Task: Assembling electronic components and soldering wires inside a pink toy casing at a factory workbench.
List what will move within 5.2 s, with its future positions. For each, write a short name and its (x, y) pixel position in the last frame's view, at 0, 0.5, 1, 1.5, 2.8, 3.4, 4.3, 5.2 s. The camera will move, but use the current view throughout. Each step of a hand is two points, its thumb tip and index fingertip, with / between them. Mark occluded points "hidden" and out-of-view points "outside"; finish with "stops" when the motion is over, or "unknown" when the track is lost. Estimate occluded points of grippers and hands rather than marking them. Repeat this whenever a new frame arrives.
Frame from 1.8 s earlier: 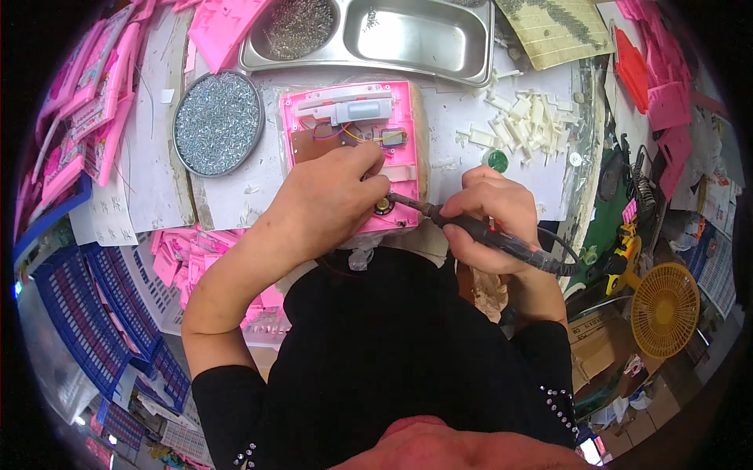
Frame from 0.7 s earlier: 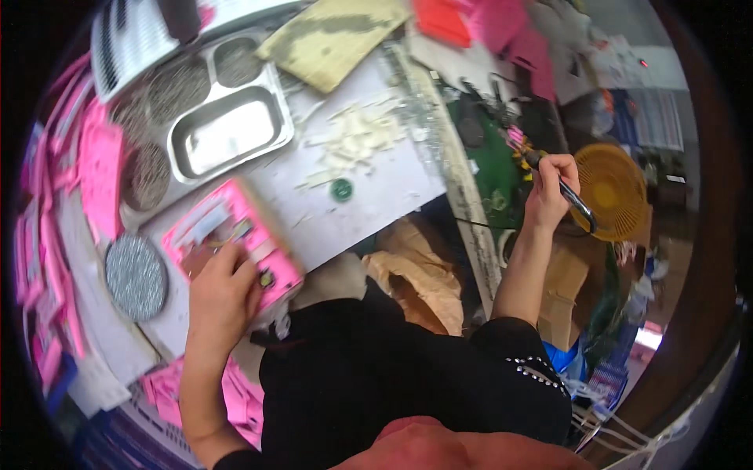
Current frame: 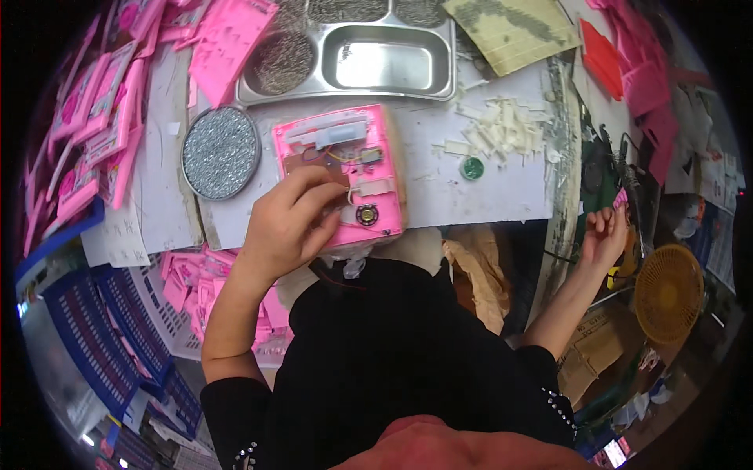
pink plastic back cover: hidden hidden hidden hidden (532, 119) (372, 88) (341, 176) (338, 175)
left hand: (335, 213)/(341, 191) (351, 220)/(359, 198) (350, 193)/(351, 179) (341, 180)/(349, 158) (359, 161)/(362, 142) (321, 118)/(310, 72) (304, 197)/(281, 159) (303, 205)/(289, 182)
right hand: (621, 208)/(616, 198) (423, 165)/(425, 153) (373, 159)/(383, 143) (474, 73)/(486, 61) (589, 166)/(606, 135) (444, 119)/(467, 65) (382, 200)/(387, 167) (381, 212)/(389, 154)

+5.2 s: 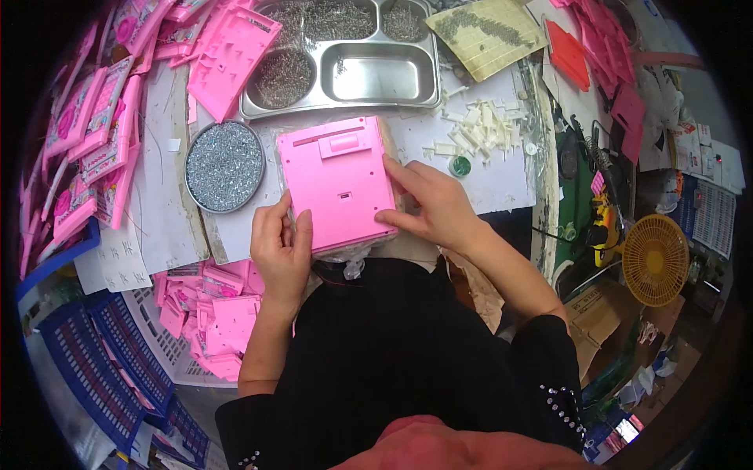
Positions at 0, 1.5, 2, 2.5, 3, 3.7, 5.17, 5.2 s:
left hand: (306, 214)/(291, 193) (212, 160)/(207, 166) (295, 161)/(287, 159) (292, 167)/(287, 158) (336, 169)/(347, 169) (335, 179)/(335, 171) (201, 171)/(199, 180) (199, 172)/(197, 184)
right hand: (380, 214)/(384, 161) (229, 138)/(232, 127) (374, 112)/(378, 110) (369, 119)/(368, 112) (351, 171)/(339, 156) (372, 121)/(372, 117) (239, 159)/(243, 156) (237, 159)/(241, 157)

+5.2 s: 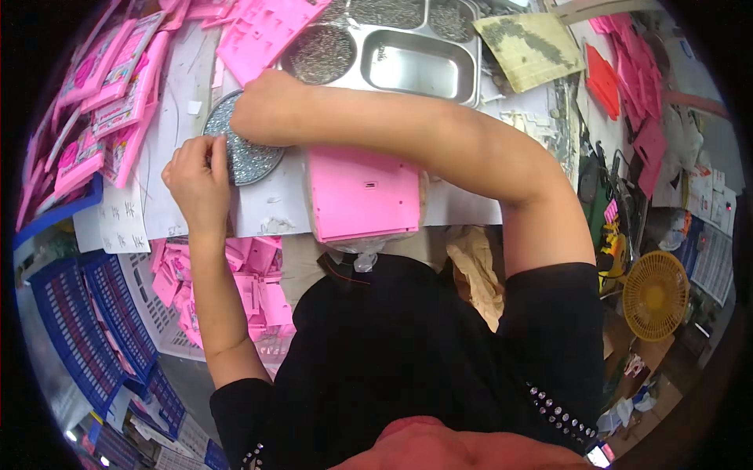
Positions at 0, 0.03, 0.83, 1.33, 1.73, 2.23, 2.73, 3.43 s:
electric screwdriver: hidden hidden hidden hidden hidden (495, 44) (585, 233) (564, 213)
left hand: (220, 136)/(216, 146) (218, 137)/(214, 149) (391, 206)/(402, 196) (377, 233)/(380, 236) (343, 234)/(341, 233) (353, 212)/(357, 205) (391, 218)/(393, 208) (246, 135)/(243, 133)
right hand: (261, 130)/(266, 128) (260, 130)/(264, 128) (364, 100)/(384, 93) (385, 232)/(389, 217) (365, 266)/(341, 230) outside (468, 252)/(479, 197) (471, 222)/(487, 178)

